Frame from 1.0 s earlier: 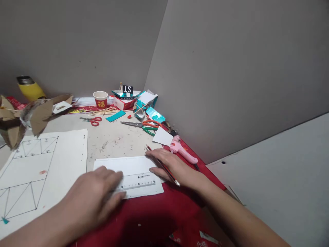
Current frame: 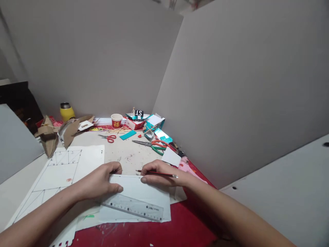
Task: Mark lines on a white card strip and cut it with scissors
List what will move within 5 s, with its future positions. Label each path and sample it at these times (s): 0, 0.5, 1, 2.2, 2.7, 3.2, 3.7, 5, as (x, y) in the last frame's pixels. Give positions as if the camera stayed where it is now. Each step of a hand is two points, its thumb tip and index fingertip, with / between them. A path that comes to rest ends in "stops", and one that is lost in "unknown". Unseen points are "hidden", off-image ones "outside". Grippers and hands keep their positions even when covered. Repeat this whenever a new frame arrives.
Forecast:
white rectangular card: (135, 195) (144, 164) (144, 159) (129, 171) (129, 171) (129, 171) (134, 176) (135, 192)
clear plastic ruler: (131, 207) (131, 207) (131, 207) (125, 210) (147, 179) (169, 148) (165, 147) (155, 154)
red and black pencil: (157, 174) (171, 158) (177, 162) (158, 222) (170, 231) (206, 183) (196, 178) (191, 182)
left hand: (121, 188)/(118, 180) (118, 166)/(118, 162) (127, 176)/(126, 179) unknown
right hand: (143, 180)/(143, 182) (154, 154)/(156, 157) (156, 153)/(158, 156) (147, 220)/(142, 211) (154, 214)/(154, 222) (181, 171)/(178, 172) (174, 164)/(172, 164) (170, 168)/(167, 167)

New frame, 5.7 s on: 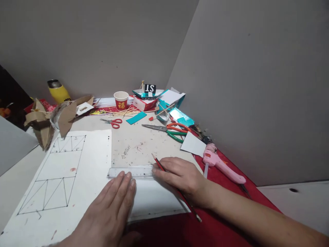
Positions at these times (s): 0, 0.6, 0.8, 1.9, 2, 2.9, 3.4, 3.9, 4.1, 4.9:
clear plastic ruler: (138, 172) (141, 174) (140, 174) (142, 174) (141, 174) (142, 177) (142, 178) stops
red and black pencil: (176, 188) (190, 185) (190, 185) (191, 188) (191, 186) (194, 185) (200, 184) (200, 187) (196, 189) (194, 190)
left hand: (136, 229)/(140, 185) (139, 230)/(137, 187) (140, 232)/(138, 188) (138, 231)/(143, 189) (138, 228)/(143, 188) (136, 228)/(144, 193) (137, 230)/(143, 194) (136, 228)/(143, 192) (137, 227)/(141, 191) (139, 225)/(142, 189)
right hand: (165, 177)/(153, 174) (173, 177)/(166, 167) (173, 177)/(166, 168) (175, 178)/(167, 169) (175, 178)/(167, 169) (176, 179)/(170, 169) (178, 174)/(172, 166) (177, 176)/(169, 170) (175, 182)/(167, 170) (177, 184)/(168, 172)

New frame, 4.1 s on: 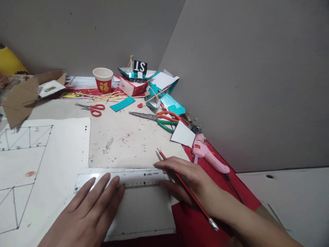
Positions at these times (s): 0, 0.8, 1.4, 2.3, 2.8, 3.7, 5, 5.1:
clear plastic ruler: (121, 180) (122, 178) (124, 177) (129, 173) (132, 185) (133, 196) (125, 188) (125, 181)
red and black pencil: (187, 189) (184, 190) (185, 191) (188, 192) (213, 195) (240, 240) (210, 197) (205, 194)
left hand: (118, 236)/(124, 193) (121, 233)/(125, 190) (117, 228)/(126, 188) (113, 226)/(123, 183) (89, 179)/(93, 167) (56, 178)/(72, 155) (104, 235)/(114, 200) (115, 235)/(120, 196)
right hand: (163, 180)/(155, 168) (165, 182)/(156, 169) (167, 179)/(157, 170) (166, 181)/(164, 182) (169, 183)/(171, 185) (197, 202)/(191, 206) (167, 184)/(161, 176) (164, 182)/(159, 175)

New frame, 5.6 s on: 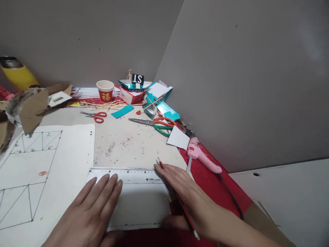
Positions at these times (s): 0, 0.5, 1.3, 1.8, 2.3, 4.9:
white rectangular card: (131, 200) (131, 203) (126, 207) (126, 204) (127, 204) (128, 207)
clear plastic ruler: (126, 176) (126, 180) (117, 185) stops
red and black pencil: (178, 198) (175, 200) (170, 199) (179, 193) (175, 196) hidden
left hand: (113, 222)/(124, 186) (115, 226)/(124, 189) (115, 235)/(121, 199) unknown
right hand: (166, 219)/(160, 169) (169, 219)/(156, 174) (165, 221)/(147, 172) (164, 192)/(155, 168) (163, 195)/(151, 178) unknown

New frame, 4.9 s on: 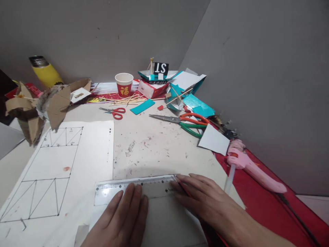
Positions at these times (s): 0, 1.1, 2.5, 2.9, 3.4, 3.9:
red and black pencil: hidden (210, 220) (202, 211) (196, 207) stops

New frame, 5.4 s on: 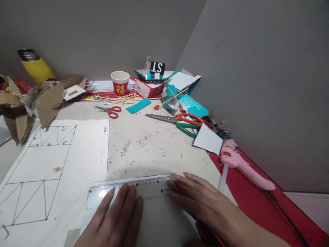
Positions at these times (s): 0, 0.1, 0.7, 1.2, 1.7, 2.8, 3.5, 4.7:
red and black pencil: (197, 211) (195, 210) (196, 211) (198, 211) (192, 206) (198, 211) (200, 215) (183, 169)
left hand: (133, 228)/(140, 206) (132, 226)/(140, 204) (132, 229)/(140, 205) (134, 229)/(141, 205) (134, 227)/(142, 204) (133, 228)/(142, 204) (136, 227)/(145, 202) (132, 228)/(144, 205)
right hand: (189, 234)/(171, 195) (189, 233)/(173, 195) (191, 243)/(172, 197) (190, 239)/(173, 197) (186, 245)/(168, 199) (192, 242)/(171, 198) (199, 234)/(177, 198) (147, 180)/(142, 174)

